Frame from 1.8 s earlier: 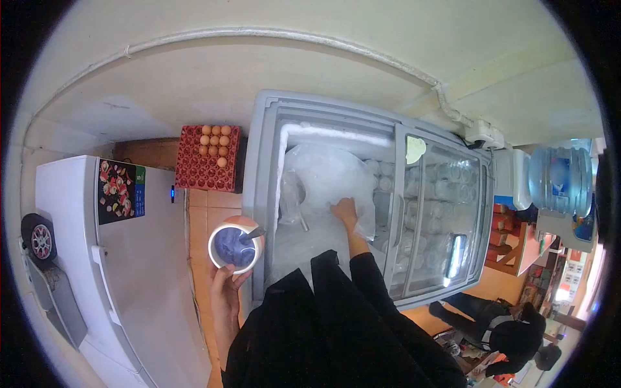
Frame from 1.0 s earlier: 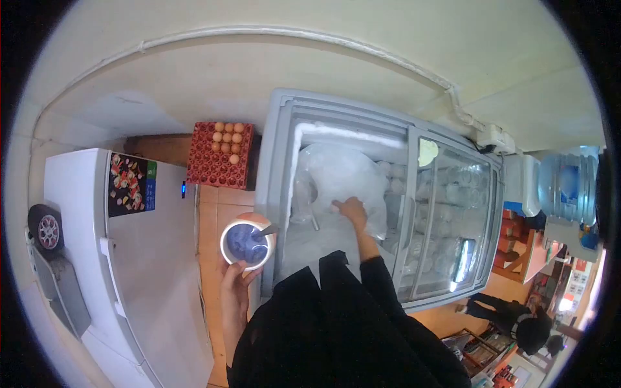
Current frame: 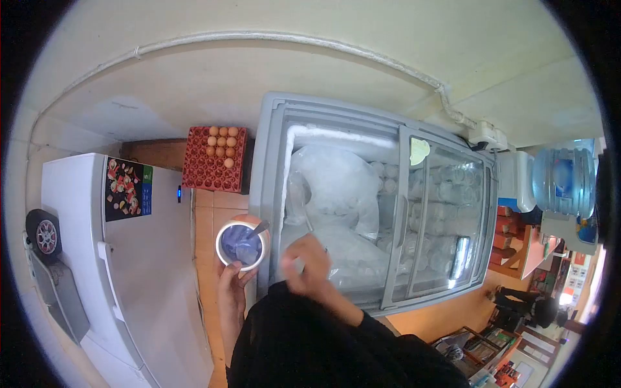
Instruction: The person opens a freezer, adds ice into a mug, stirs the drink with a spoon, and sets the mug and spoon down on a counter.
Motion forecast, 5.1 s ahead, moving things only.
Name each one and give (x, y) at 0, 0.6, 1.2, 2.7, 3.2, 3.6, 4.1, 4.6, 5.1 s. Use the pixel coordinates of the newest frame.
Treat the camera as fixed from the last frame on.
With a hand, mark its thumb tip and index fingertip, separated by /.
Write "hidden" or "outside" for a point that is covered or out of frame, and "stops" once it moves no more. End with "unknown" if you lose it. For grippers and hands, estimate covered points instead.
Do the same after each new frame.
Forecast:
clear ice chunks: hidden hidden hidden (342, 198) (315, 253) (229, 245) (235, 250) (243, 246) (244, 248)
right hand: (283, 257)/(284, 254) (345, 207)/(352, 202) (344, 209)/(350, 201) (338, 205)/(337, 201) (319, 241)/(314, 239) (244, 261)/(242, 243) (242, 264)/(243, 256) (339, 207)/(341, 198) (351, 182)/(357, 169)

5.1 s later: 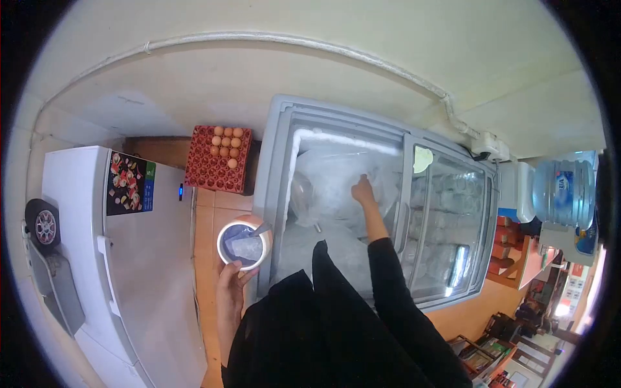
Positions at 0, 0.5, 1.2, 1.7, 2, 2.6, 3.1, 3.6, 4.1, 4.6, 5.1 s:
white-rimmed mug: (244, 244) (243, 244) (244, 245) (243, 245) (243, 245) (245, 245) (246, 243) (248, 244) (260, 248) (301, 274) (350, 301)
metal spoon: (257, 232) (257, 231) (257, 231) (257, 231) (256, 231) (263, 231) (271, 227) (272, 225) (272, 229) (324, 261) (379, 292)
clear ice chunk: hidden hidden hidden hidden (343, 200) (330, 227) (244, 252) (243, 258) hidden hidden hidden
left hand: (236, 263)/(230, 244) (235, 263)/(231, 246) (237, 263)/(232, 245) (237, 263)/(232, 245) (236, 263)/(231, 246) (239, 263)/(232, 243) (242, 265)/(228, 241) (241, 264)/(229, 241) (271, 244)/(271, 231) (333, 262)/(328, 249) (332, 322)/(331, 293)
right hand: (354, 187)/(360, 175) (354, 188)/(361, 182) (333, 195)/(340, 191) (350, 193)/(349, 198) (336, 197)/(340, 202) (327, 232)/(323, 223) (251, 267)/(248, 231) (254, 272)/(244, 246) (227, 252)/(223, 229) (251, 276)/(262, 249) (413, 340)/(433, 315)

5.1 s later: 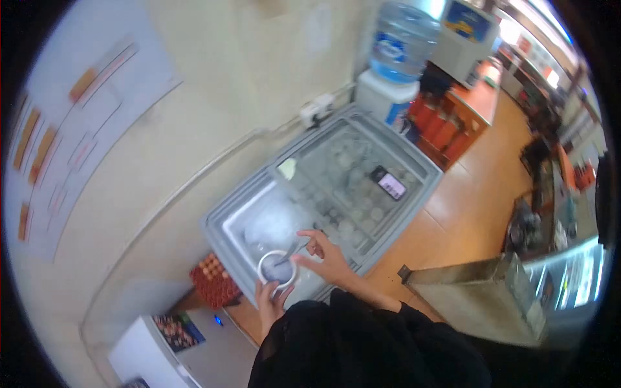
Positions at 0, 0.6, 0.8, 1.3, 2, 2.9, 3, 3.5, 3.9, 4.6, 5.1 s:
white-rimmed mug: (278, 270) (294, 263) (294, 261) (298, 256) (300, 255) (304, 257) (302, 257) (305, 256) (307, 255) stops
metal spoon: (289, 253) (296, 264) (305, 257) (304, 273) (307, 270) (312, 246) (309, 248) (309, 268) (322, 264) (323, 267) (315, 267)
left hand: (274, 286)/(267, 274) (289, 279)/(279, 267) (290, 279)/(282, 267) (295, 273)/(283, 263) (297, 272)/(288, 263) (301, 274)/(291, 263) (300, 274)/(290, 263) (302, 273)/(291, 263) (305, 273)/(292, 262) stops
right hand: (298, 256)/(303, 236) (303, 260)/(304, 258) (313, 255)/(313, 253) (316, 275)/(316, 270) (321, 276)/(320, 269) (314, 237)/(315, 238) (315, 240)/(315, 240) (317, 269)/(315, 262) (334, 273)/(335, 268) (334, 283)/(332, 275) (326, 271)/(325, 265)

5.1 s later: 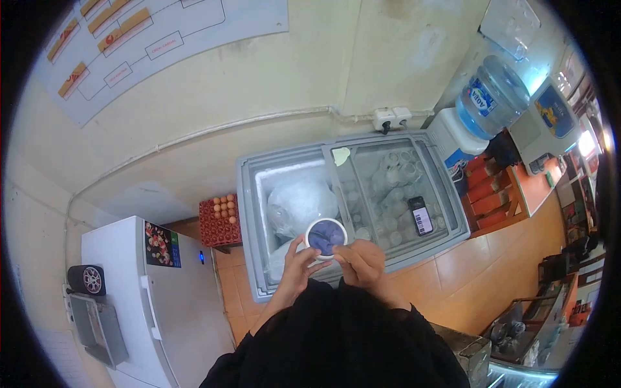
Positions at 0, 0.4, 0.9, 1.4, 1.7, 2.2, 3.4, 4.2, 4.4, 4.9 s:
metal spoon: (330, 245) (332, 249) (333, 239) (341, 242) (343, 250) (348, 239) (350, 226) (351, 226) (340, 242) (339, 231)
right hand: (337, 254)/(340, 248) (338, 259)/(338, 251) (338, 239)/(340, 236) (349, 243)/(352, 241) (352, 252)/(355, 250) (360, 227)/(357, 231) (369, 218)/(362, 221) (362, 226)/(360, 220) (352, 248)/(350, 236) (346, 233)/(346, 230)

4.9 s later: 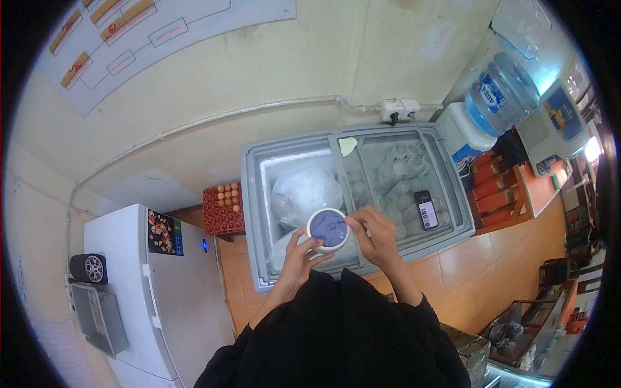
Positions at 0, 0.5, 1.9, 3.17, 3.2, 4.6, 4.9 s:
white-rimmed mug: (328, 229) (314, 234) (237, 277) (303, 281) (307, 283) (526, 295) (535, 267)
metal spoon: (344, 222) (334, 225) (247, 261) (332, 298) (336, 301) (526, 313) (536, 283)
sliding glass freezer lid: (393, 189) (393, 189) (314, 206) (314, 200) stops
left hand: (316, 241)/(316, 228) (306, 248)/(302, 234) (234, 293)/(232, 283) (284, 293)/(291, 259) (286, 295)/(294, 261) (527, 287)/(517, 287) (538, 258)/(531, 261)
right hand: (351, 225)/(351, 221) (360, 198)/(361, 190) (262, 226)/(261, 217) (291, 305)/(310, 252) (293, 306)/(313, 254) (522, 302)/(538, 290) (542, 270)/(553, 266)

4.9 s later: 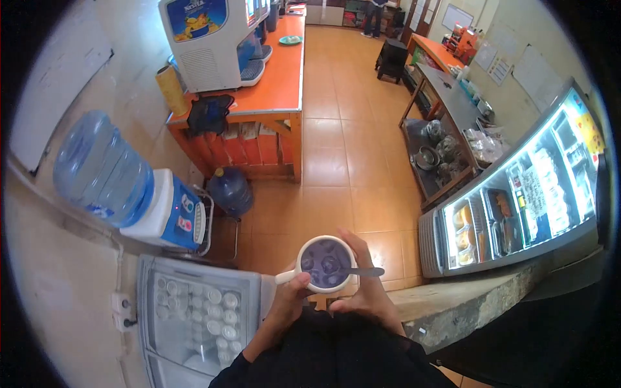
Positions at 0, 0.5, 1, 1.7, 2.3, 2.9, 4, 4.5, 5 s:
white-rimmed mug: (326, 264) (311, 171) (335, 112) (328, 73) (312, 63) (311, 68) (347, 86) (333, 95) (346, 85)
metal spoon: (359, 272) (335, 142) (356, 80) (337, 42) (308, 43) hidden (343, 55) (345, 56) (366, 62)
left hand: (306, 274)/(314, 258) (296, 170)/(303, 168) (322, 108)/(328, 113) (317, 67)/(323, 75) (301, 58)/(309, 68) (302, 60)/(311, 72) (338, 77)/(343, 87) (333, 94)/(337, 100) (337, 74)/(345, 88)
right hand: (325, 300)/(346, 235) (338, 141)/(340, 138) (355, 81)/(354, 84) (341, 45)/(343, 43) (308, 46)/(310, 41) (308, 46)/(309, 42) (342, 58)/(344, 54) (346, 63)/(349, 59) (364, 59)/(364, 65)

